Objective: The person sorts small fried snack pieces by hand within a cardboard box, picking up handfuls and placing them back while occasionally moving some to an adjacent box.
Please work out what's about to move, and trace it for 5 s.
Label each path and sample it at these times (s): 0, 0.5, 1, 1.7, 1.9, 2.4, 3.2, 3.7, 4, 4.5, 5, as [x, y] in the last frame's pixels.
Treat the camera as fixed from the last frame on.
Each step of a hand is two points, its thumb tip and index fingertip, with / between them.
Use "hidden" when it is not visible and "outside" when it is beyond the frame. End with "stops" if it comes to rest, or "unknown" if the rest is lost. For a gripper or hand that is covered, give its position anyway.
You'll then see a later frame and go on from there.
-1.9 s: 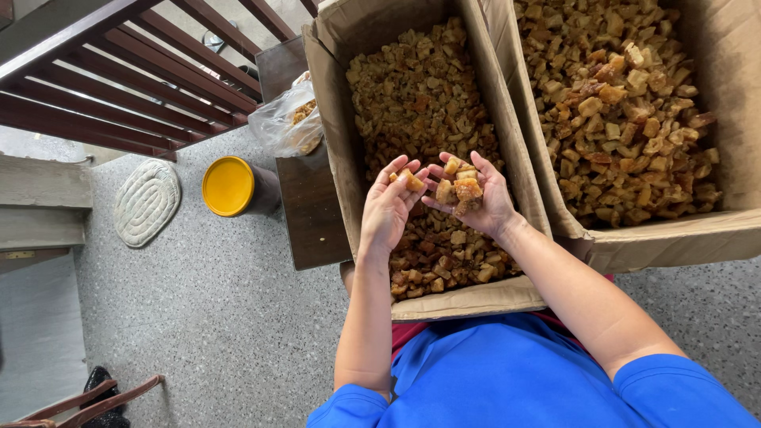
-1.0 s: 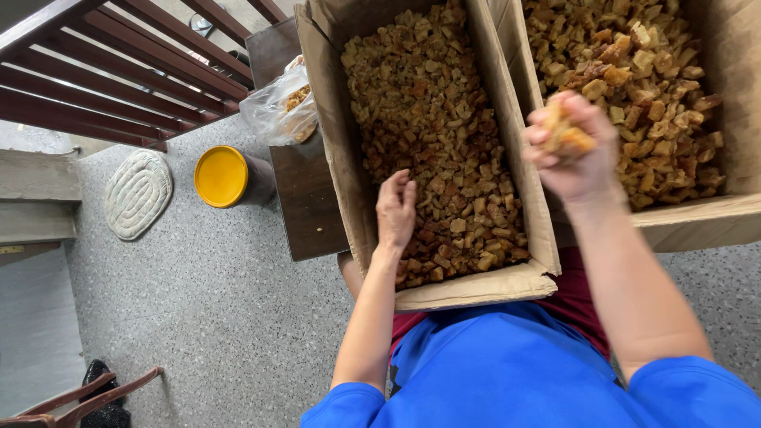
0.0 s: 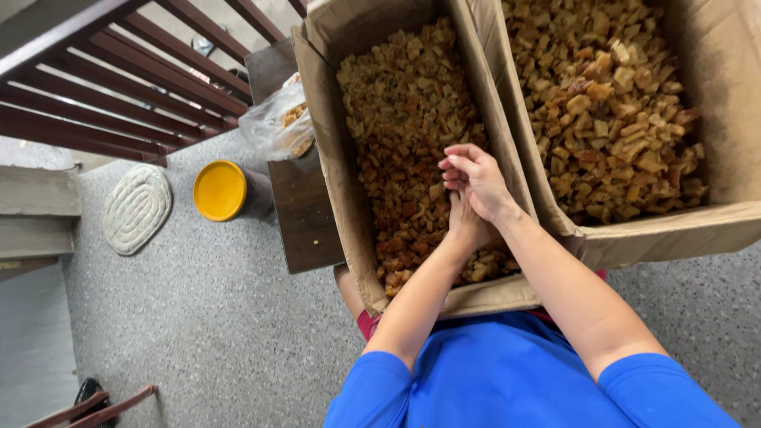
handful of fried snack pieces: hidden hidden [401, 207] [422, 205] [445, 188] [441, 185] [441, 185] [447, 188] [445, 180] [433, 194] [444, 200]
left hand: [497, 220]/[484, 182] [482, 249]/[478, 214] [383, 181]/[410, 175] [377, 177]/[413, 170] [339, 197]/[374, 188] [387, 188]/[396, 183] [373, 179]/[394, 170] [434, 177]/[445, 168] [398, 190]/[405, 171] [408, 165]/[418, 153] [433, 170]/[446, 156]
right hand: [454, 156]/[448, 151] [472, 148]/[468, 145] [449, 153]/[428, 164] [445, 164]/[422, 187] [452, 153]/[429, 167] [450, 165]/[428, 160] [453, 157]/[429, 166] [454, 158]/[425, 163] [463, 152]/[432, 155] [448, 164]/[420, 176] [452, 163]/[429, 168]

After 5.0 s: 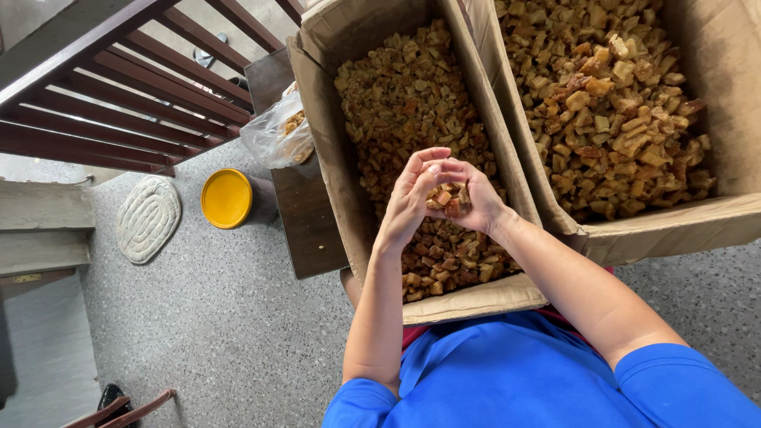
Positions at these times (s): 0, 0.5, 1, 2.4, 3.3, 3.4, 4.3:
handful of fried snack pieces: [448, 199] [446, 188] [585, 85] hidden hidden hidden hidden
left hand: [436, 169]/[448, 154] [388, 166]/[390, 145] [377, 192]/[381, 190] [426, 224]/[426, 211] [391, 172]/[420, 160] [390, 172]/[415, 160] [405, 180]/[406, 176]
right hand: [455, 160]/[432, 167] [451, 157]/[429, 166] [622, 43]/[589, 59] [445, 152]/[440, 144] [450, 154]/[413, 173] [451, 149]/[415, 171] [462, 146]/[424, 163]

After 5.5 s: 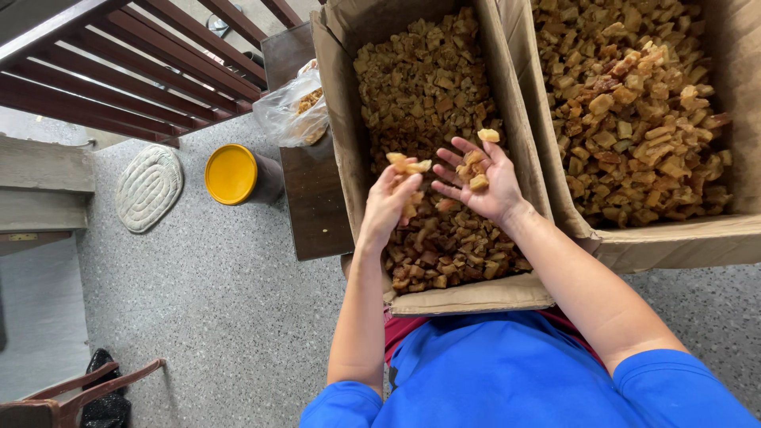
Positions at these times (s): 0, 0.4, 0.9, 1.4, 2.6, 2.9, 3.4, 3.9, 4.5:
handful of fried snack pieces: [474, 169] [467, 177] [456, 180] [460, 178] hidden hidden hidden hidden hidden
left hand: [414, 179]/[411, 163] [425, 153]/[429, 150] [433, 153]/[441, 144] [419, 143]/[429, 130] [465, 219]/[430, 179] [496, 279]/[505, 235] [434, 215]/[418, 198] [455, 259]/[437, 215] [430, 160]/[450, 164]
right hand: [488, 139]/[455, 141] [477, 142]/[442, 151] [471, 147]/[438, 153] [473, 144]/[440, 152] [649, 43]/outside [448, 165]/[442, 155] [477, 149]/[473, 145] [468, 152]/[464, 150] [478, 139]/[455, 148]

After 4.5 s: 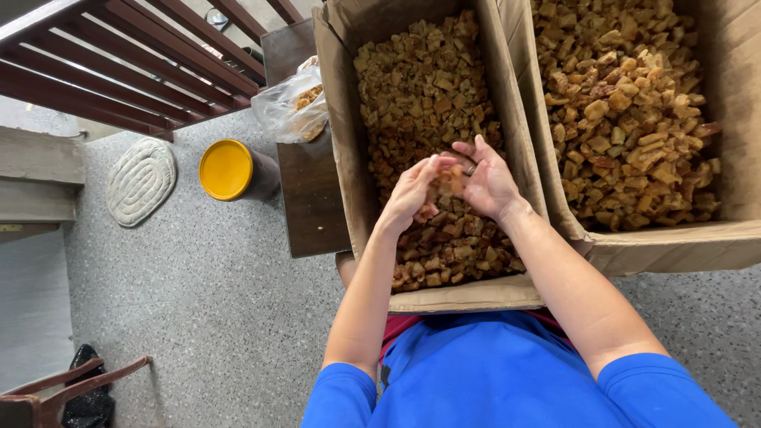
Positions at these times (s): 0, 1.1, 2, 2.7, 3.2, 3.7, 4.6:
handful of fried snack pieces: [442, 187] [450, 178] [468, 167] [460, 172] [458, 177] [467, 167] [467, 163]
left hand: [432, 158]/[452, 163] [396, 116]/[421, 118] [453, 268]/[455, 235] [394, 163]/[423, 165] [431, 138]/[464, 148] [431, 165]/[434, 143] [456, 254]/[454, 235]
right hand: [479, 139]/[456, 146] [468, 144]/[431, 151] [494, 133]/[459, 134] [482, 140]/[452, 138] [479, 139]/[439, 150] [493, 136]/[458, 136] [500, 131]/[466, 133]

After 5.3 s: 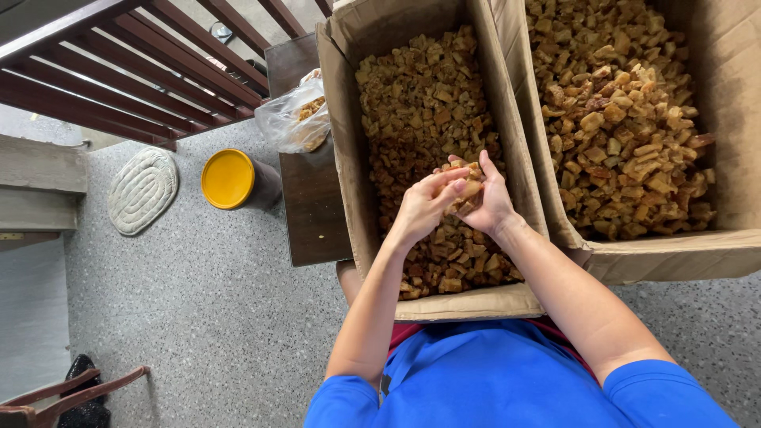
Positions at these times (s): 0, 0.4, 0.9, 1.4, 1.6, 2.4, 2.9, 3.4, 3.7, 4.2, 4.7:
handful of fried snack pieces: [464, 187] [462, 186] [462, 186] [461, 184] [474, 171] [647, 81] hidden hidden hidden hidden hidden
handful of fried snack pieces: hidden hidden hidden hidden hidden hidden hidden [434, 188] [462, 176] [466, 171] [479, 170]
left hand: [460, 182]/[466, 168] [457, 177]/[468, 150] [442, 155]/[451, 139] [409, 160]/[412, 149] [415, 194]/[407, 179] [453, 229]/[452, 199] [473, 253]/[462, 223] [421, 162]/[444, 175] [429, 174]/[433, 171] [446, 297]/[422, 256] [435, 293]/[428, 262]
right hand: [487, 151]/[450, 158] [490, 149]/[446, 162] [483, 149]/[449, 158] [478, 153]/[451, 153] [493, 142]/[471, 143] [720, 34]/[702, 65] [467, 162]/[462, 155] [481, 150]/[457, 159] [476, 147]/[450, 155] [488, 143]/[462, 145] [491, 148]/[472, 143]

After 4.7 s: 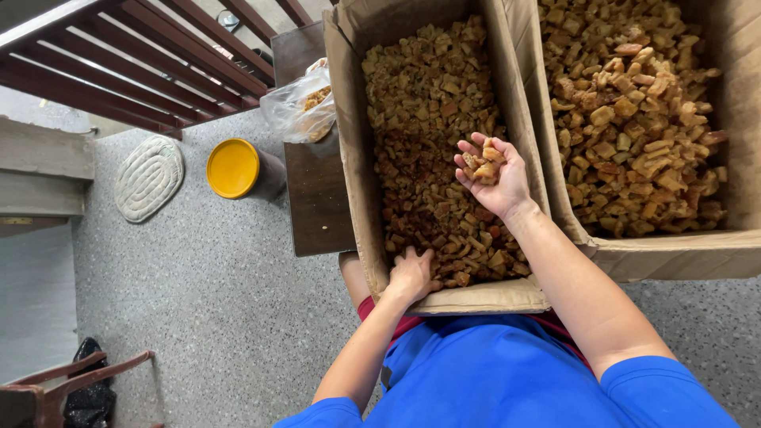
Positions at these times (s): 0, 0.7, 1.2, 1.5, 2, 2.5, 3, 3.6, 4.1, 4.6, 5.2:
handful of fried snack pieces: [483, 164] [477, 168] [481, 172] [485, 170] [479, 171] [463, 186] [466, 181] [490, 162] [499, 157] [480, 165] [479, 169]
left hand: [437, 287]/[430, 256] [477, 141]/[476, 142] [471, 120]/[492, 121] [490, 179]/[487, 157] [473, 174]/[471, 155] [447, 166]/[448, 147] [452, 151]/[452, 143] [398, 149]/[396, 140] [484, 228]/[471, 202] [407, 167]/[413, 174] [437, 135]/[444, 128]
right hand: [496, 141]/[476, 137] [501, 135]/[457, 137] [505, 139]/[460, 137] [501, 139]/[463, 144] [492, 138]/[466, 137] [464, 156]/[449, 161] [463, 160]/[453, 160] [517, 131]/[483, 139] [523, 130]/[499, 122] [508, 135]/[473, 133] [507, 133]/[470, 135]

